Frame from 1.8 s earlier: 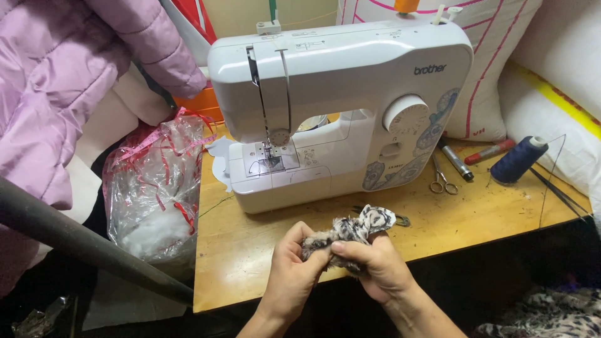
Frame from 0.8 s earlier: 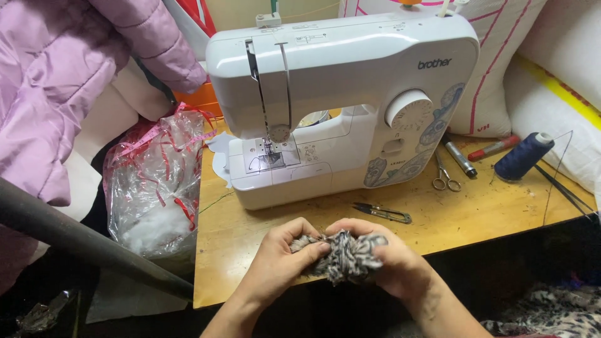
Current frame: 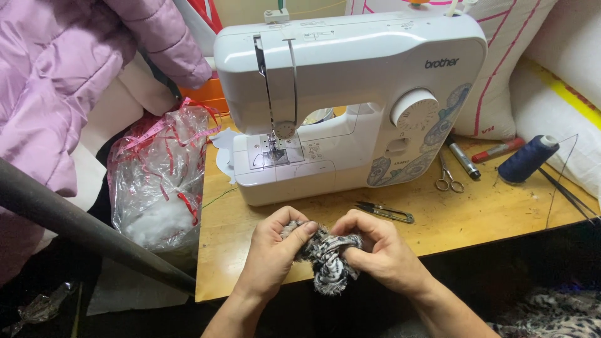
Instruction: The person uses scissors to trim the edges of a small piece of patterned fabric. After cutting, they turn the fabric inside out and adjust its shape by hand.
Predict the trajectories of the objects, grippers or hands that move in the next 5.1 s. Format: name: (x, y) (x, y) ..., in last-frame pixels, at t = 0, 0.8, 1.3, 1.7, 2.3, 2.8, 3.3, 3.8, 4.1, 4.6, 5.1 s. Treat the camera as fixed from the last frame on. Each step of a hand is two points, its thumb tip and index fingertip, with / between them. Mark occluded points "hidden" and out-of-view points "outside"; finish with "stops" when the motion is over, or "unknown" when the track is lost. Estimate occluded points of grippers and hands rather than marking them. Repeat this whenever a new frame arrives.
leopard-print furry fabric piece: (328, 257) (310, 238) (325, 233) (334, 243) (316, 232) (317, 233) (324, 231) (319, 228) (320, 230) (337, 208) (336, 220)
left hand: (315, 224)/(307, 233) (295, 202)/(289, 213) (310, 230)/(306, 196) (331, 248)/(320, 234) (311, 216)/(293, 226) (311, 210)/(292, 224) (315, 219)/(300, 233) (311, 217)/(313, 208) (313, 215)/(315, 214) (319, 221)/(316, 197) (328, 207)/(326, 199)
right hand: (347, 252)/(337, 238) (321, 245)/(332, 240) (346, 226)/(349, 222) (340, 227)/(333, 234) (346, 228)/(349, 237) (340, 247)/(341, 236) (345, 229)/(354, 228) (343, 236)/(331, 216) (342, 229)/(341, 226) (357, 200)/(363, 198) (344, 214)/(366, 215)

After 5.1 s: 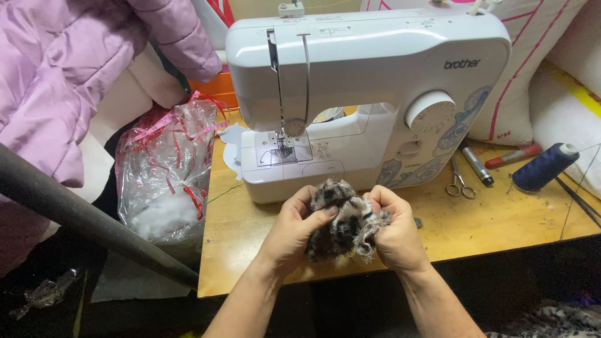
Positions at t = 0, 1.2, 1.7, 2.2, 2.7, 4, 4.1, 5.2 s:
leopard-print furry fabric piece: (344, 223) (342, 228) (344, 238) (352, 229) (344, 223) (335, 210) (333, 209) (349, 218)
left hand: (336, 209)/(334, 200) (309, 189)/(316, 192) (329, 205)/(328, 196) (332, 208)/(339, 190) (346, 210)/(347, 196) (319, 200)/(319, 186) (315, 193)/(313, 179) (330, 201)/(321, 196)
right hand: (352, 217)/(375, 219) (358, 215)/(363, 222) (380, 236)/(394, 250) (383, 230)/(396, 237) (363, 233)/(369, 213) (366, 214)/(372, 205) (379, 212)/(376, 197) (382, 212)/(379, 205)

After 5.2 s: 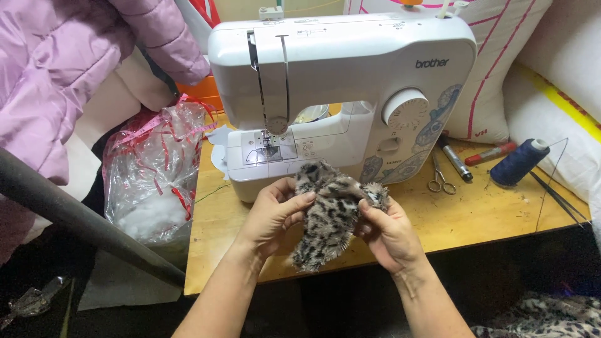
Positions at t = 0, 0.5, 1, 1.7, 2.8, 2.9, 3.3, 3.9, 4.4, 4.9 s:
leopard-print furry fabric piece: (332, 211) (330, 202) (330, 213) (357, 207) (343, 227) (338, 231) (337, 222) (339, 219) (339, 227) (338, 221)
left hand: (313, 195)/(304, 190) (317, 183)/(317, 169) (327, 185)/(327, 176) (344, 222)/(332, 204) (330, 203)/(325, 201) (331, 206)/(324, 201) (336, 203)/(334, 198) (331, 203)/(332, 199) (319, 190)/(315, 186) (331, 197)/(327, 198)
right hand: (363, 205)/(361, 199) (352, 211)/(353, 189) (343, 210)/(345, 192) (373, 190)/(373, 186) (350, 205)/(344, 188) (351, 199)/(345, 176) (347, 201)/(334, 187) (341, 206)/(330, 191) (361, 192)/(349, 180) (347, 206)/(342, 196)

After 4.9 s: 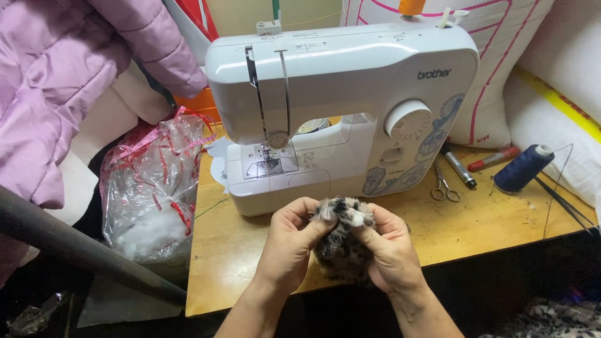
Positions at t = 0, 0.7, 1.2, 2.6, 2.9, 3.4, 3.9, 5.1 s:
leopard-print furry fabric piece: (343, 239) (335, 242) (333, 246) (333, 243) (334, 257) (340, 258) (333, 257) (310, 241)
left hand: (335, 215)/(331, 216) (329, 216)/(329, 222) (322, 209)/(323, 209) (326, 218)/(322, 207) (323, 213)/(326, 207) (330, 227)/(333, 215) (329, 226)/(326, 205) (298, 220)/(296, 206)
right hand: (352, 224)/(347, 212) (351, 225)/(348, 214) (352, 209)/(332, 207) (335, 243)/(337, 222) (352, 223)/(344, 225) (356, 225)/(358, 220) (341, 247)/(332, 219) (429, 218)/(424, 213)

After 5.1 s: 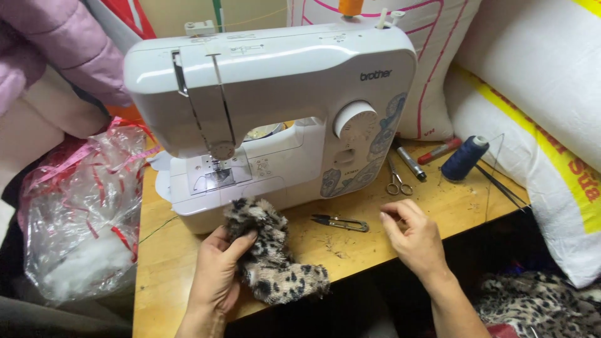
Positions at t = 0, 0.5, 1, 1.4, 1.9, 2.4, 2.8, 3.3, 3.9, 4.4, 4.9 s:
leopard-print furry fabric piece: (268, 255) (273, 249) (265, 250) (265, 249) (267, 253) (253, 248) (255, 243) (264, 239) (280, 246) (291, 245) (292, 256)
long black tweezers: (502, 189) (495, 180) (487, 225) (352, 275) (320, 282) (311, 306) (306, 306) hidden hidden hidden hidden
left hand: (253, 234)/(250, 219) (252, 229)/(249, 216) (240, 229)/(240, 212) (241, 228)/(241, 210) (256, 240)/(254, 214) (248, 240)/(228, 214) (260, 249)/(234, 211) (262, 243)/(239, 207) (281, 247)/(261, 218) (293, 253)/(273, 222) (292, 252)/(286, 228)
right hand: (384, 216)/(380, 212) (498, 190)/(507, 186) (496, 249)/(487, 242) (375, 277)/(365, 271) (337, 283)/(327, 275) (331, 299)/(321, 299) (327, 295)/(317, 297) (330, 284)/(317, 283) (326, 288)/(310, 279) (332, 282)/(319, 264) (330, 284)/(314, 262)

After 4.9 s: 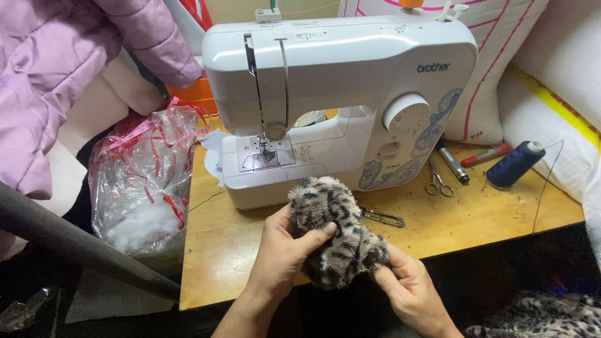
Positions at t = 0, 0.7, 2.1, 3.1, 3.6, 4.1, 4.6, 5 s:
leopard-print furry fabric piece: (336, 230) (338, 230) (354, 237) (356, 237) (359, 242) (365, 236) (365, 241) (374, 237)
left hand: (337, 226)/(332, 205) (330, 215)/(337, 203) (335, 216)/(337, 204) (335, 213)/(335, 209) (350, 221)/(344, 221) (344, 215)/(345, 200) (356, 214)/(349, 217) (358, 216)/(355, 212)
right hand: (368, 264)/(353, 242) (369, 268)/(354, 255) (373, 271)/(363, 246) (386, 268)/(374, 242) (378, 273)/(369, 246) (387, 269)/(382, 240) (380, 270)/(374, 242) (391, 265)/(386, 236)

